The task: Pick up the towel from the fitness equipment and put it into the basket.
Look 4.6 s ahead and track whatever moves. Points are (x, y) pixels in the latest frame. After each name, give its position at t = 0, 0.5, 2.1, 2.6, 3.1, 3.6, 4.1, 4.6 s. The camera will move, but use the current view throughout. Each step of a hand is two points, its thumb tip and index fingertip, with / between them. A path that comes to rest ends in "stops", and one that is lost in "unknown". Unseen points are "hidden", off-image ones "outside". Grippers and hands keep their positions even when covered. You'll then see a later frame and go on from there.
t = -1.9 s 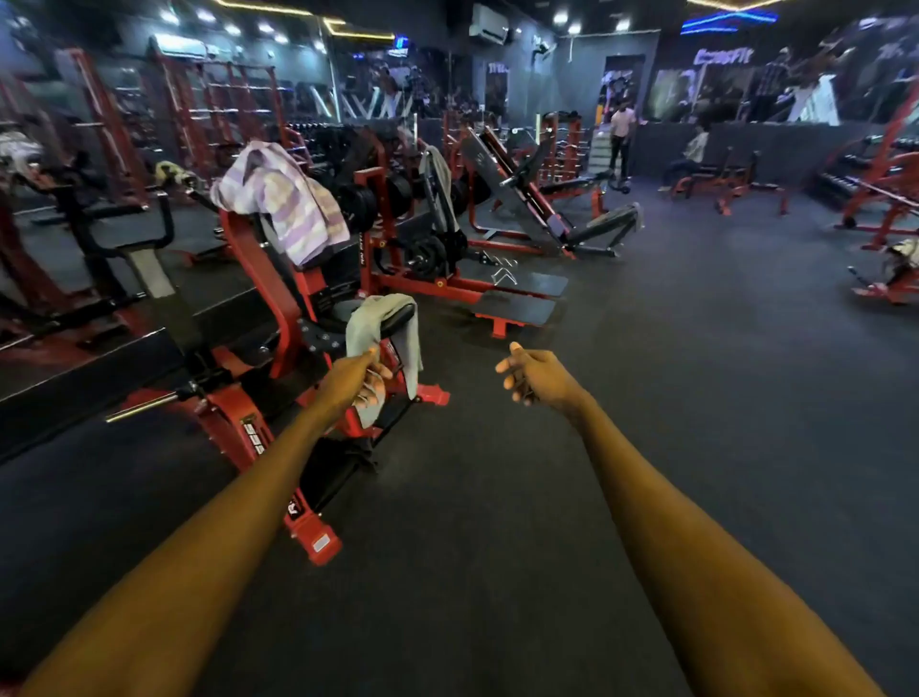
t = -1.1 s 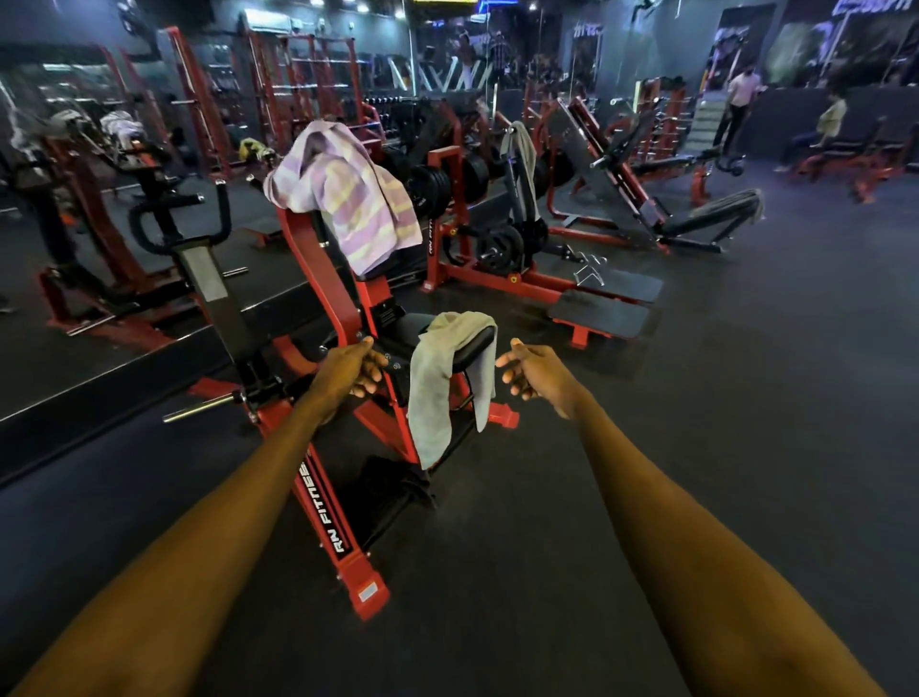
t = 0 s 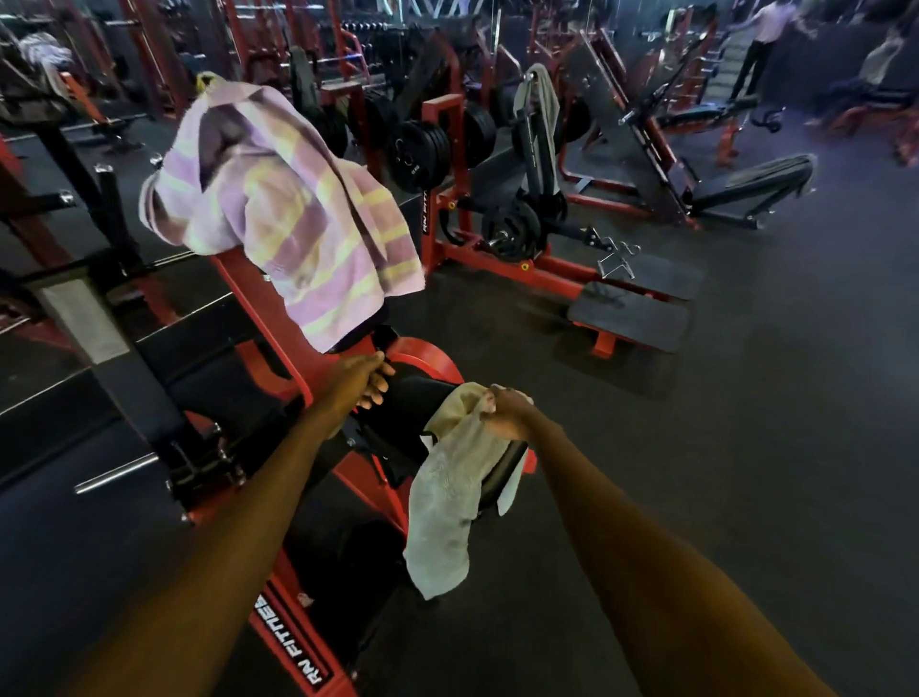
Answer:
pink and yellow striped towel: (284, 208) (284, 208) hidden (539, 317) (720, 359) outside outside outside
fluffy grey-green towel: (454, 474) (460, 467) (555, 410) (631, 408) (854, 451) outside outside outside
right hand: (481, 417)/(487, 400) (447, 447)/(474, 421) (598, 329)/(579, 333) (748, 323)/(716, 325) outside outside outside outside

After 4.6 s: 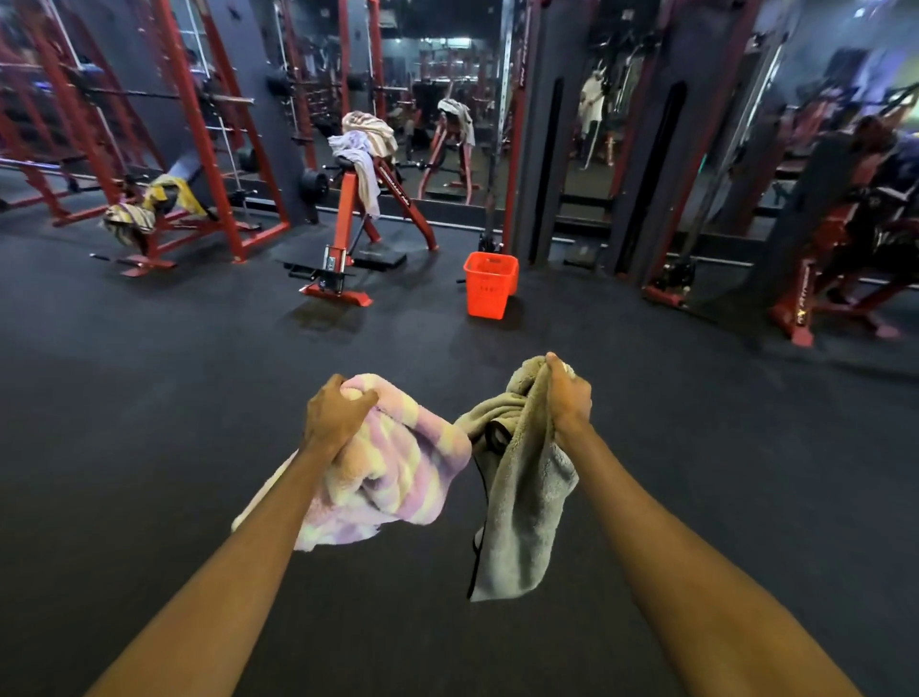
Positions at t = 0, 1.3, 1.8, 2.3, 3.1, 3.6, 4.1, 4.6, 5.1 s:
pink and yellow striped towel: (381, 467) (440, 295) (450, 261) (454, 239) (460, 226) (467, 243) (484, 266) (491, 290) (485, 290)
fluffy grey-green towel: (517, 474) (498, 257) (497, 225) (494, 204) (494, 193) (492, 214) (496, 234) hidden hidden
left hand: (375, 389)/(358, 396) (448, 224)/(444, 227) (456, 197)/(454, 200) (460, 181)/(458, 184) (465, 175)/(465, 174) (472, 190)/(473, 190) (489, 206)/(490, 206) (489, 239)/(487, 242) (479, 204)/(484, 203)
right hand: (548, 352)/(543, 372) (513, 205)/(516, 225) (509, 184)/(512, 199) (507, 170)/(509, 186) (501, 171)/(501, 179) (498, 203)/(498, 210) (505, 225)/(503, 228) (507, 242)/(504, 245) (493, 204)/(490, 204)

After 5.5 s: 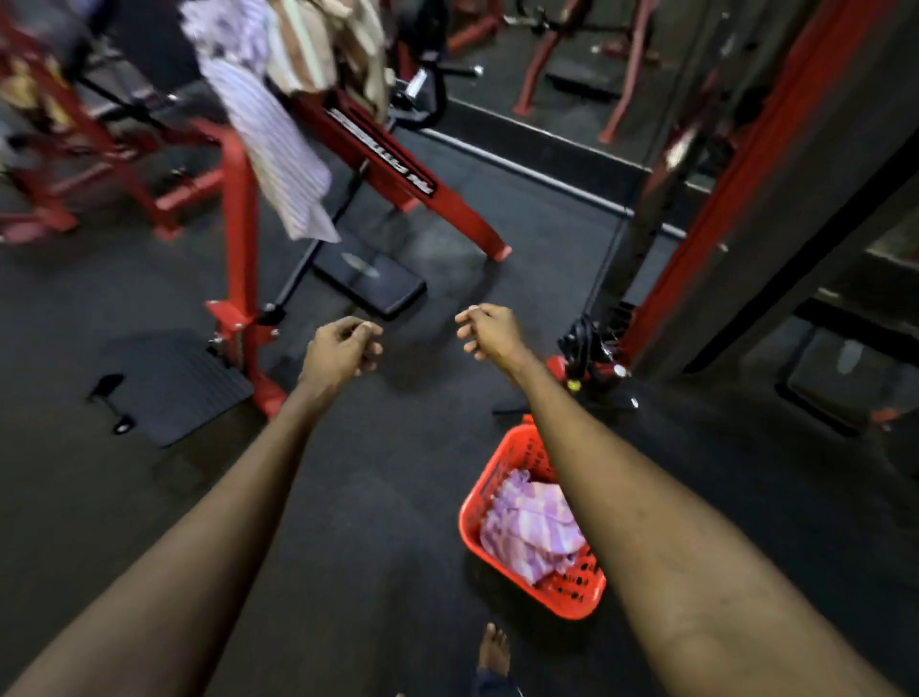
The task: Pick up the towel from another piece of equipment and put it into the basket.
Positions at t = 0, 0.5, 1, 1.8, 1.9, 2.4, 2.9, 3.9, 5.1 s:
left hand: (364, 333)/(379, 339) outside outside unknown
right hand: (474, 314)/(460, 325) (30, 324)/(5, 355) outside outside outside unknown

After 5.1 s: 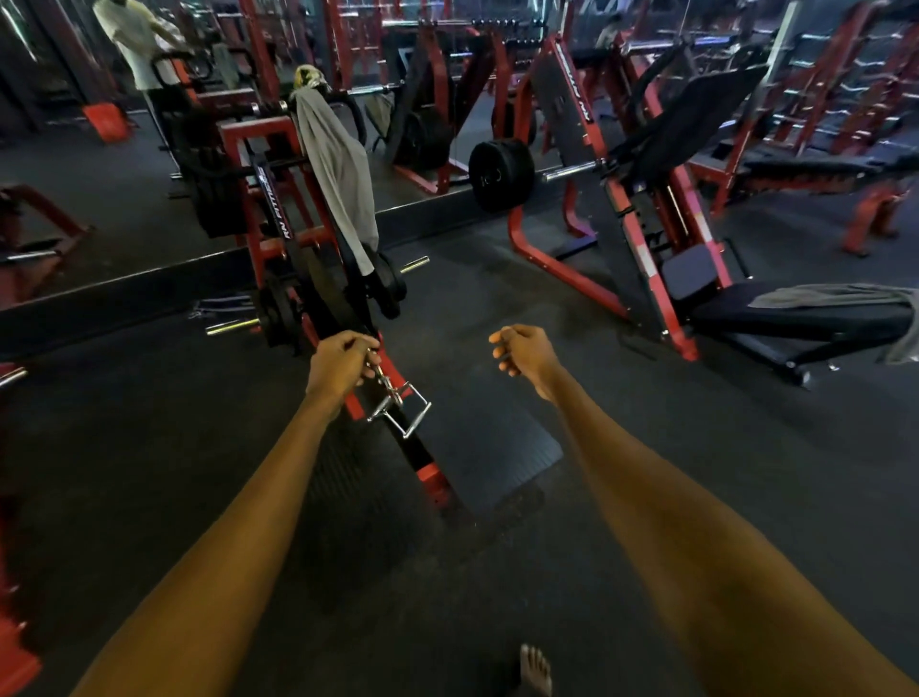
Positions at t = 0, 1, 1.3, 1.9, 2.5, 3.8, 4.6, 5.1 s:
light grey towel: (337, 172) (337, 172) (337, 172) (337, 172) (337, 172) (335, 155) (445, 141) (549, 152)
left hand: (368, 341)/(383, 344) (456, 207)/(462, 211) (451, 186)/(457, 189) (446, 179)/(452, 180) (382, 146)/(387, 146) (320, 142)/(324, 142) (397, 117)/(402, 118) (510, 106)/(514, 108)
right hand: (509, 330)/(495, 341) (536, 199)/(531, 205) (523, 168)/(519, 174) (493, 152)/(492, 158) (416, 124)/(415, 132) (340, 111)/(336, 114) (454, 84)/(452, 81) (565, 97)/(560, 98)

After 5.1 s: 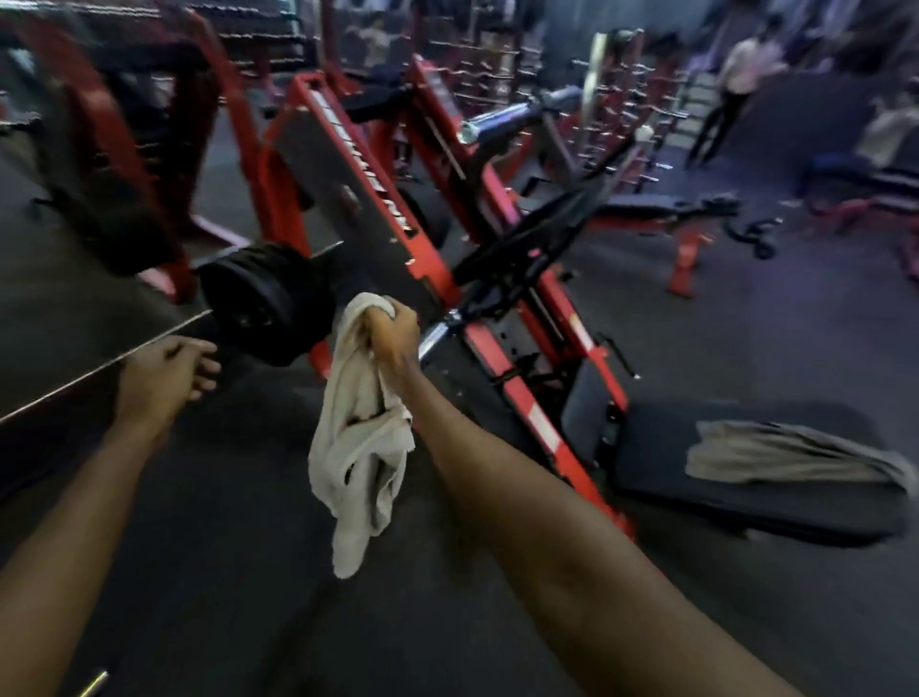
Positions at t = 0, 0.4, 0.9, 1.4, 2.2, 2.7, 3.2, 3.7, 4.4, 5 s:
light grey towel: (360, 431) (555, 418) (748, 468) (915, 531) outside outside outside outside outside hidden
dark brownish-grey towel: (797, 454) (797, 454) (797, 454) (797, 454) (842, 448) (818, 466) (883, 483) outside outside hidden
left hand: (197, 350)/(216, 351) (459, 317)/(473, 321) (696, 327)/(706, 334) (885, 379)/(888, 385) outside outside/(914, 463) outside outside unknown
right hand: (369, 317)/(355, 320) (605, 332)/(590, 331) (838, 384)/(829, 385) outside outside outside outside outside unknown

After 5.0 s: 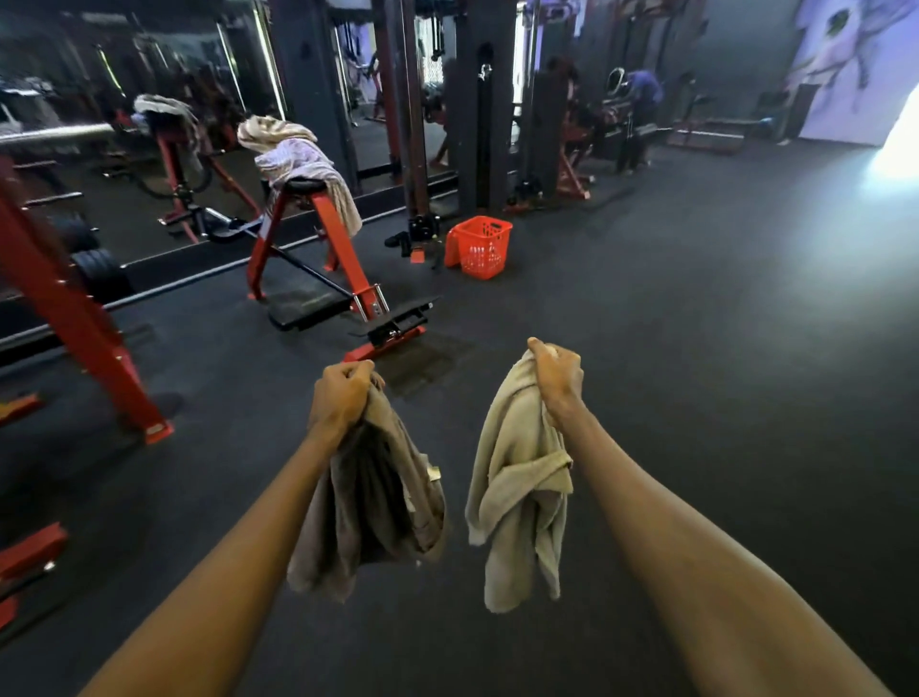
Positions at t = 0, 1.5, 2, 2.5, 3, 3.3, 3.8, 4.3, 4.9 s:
light grey towel: (520, 481) (525, 231) (530, 202) (521, 184) (508, 172) (497, 171) (485, 188) (490, 206) (490, 206)
dark brownish-grey towel: (373, 496) (464, 228) (479, 201) (481, 182) (478, 168) (475, 167) (473, 166) (483, 165) (478, 216)
left hand: (369, 367)/(386, 389) (468, 176)/(474, 183) (483, 157)/(481, 168) (482, 147)/(482, 153) (476, 140)/(477, 145) (471, 142)/(474, 146) (468, 150)/(471, 153) (477, 152)/(480, 154) (473, 207)/(473, 210)
right hand: (532, 341)/(524, 362) (534, 175)/(532, 184) (529, 159)/(528, 165) (522, 146)/(521, 152) (506, 142)/(505, 147) (497, 143)/(496, 147) (485, 166)/(485, 170) (492, 182)/(490, 184) (484, 206)/(482, 211)

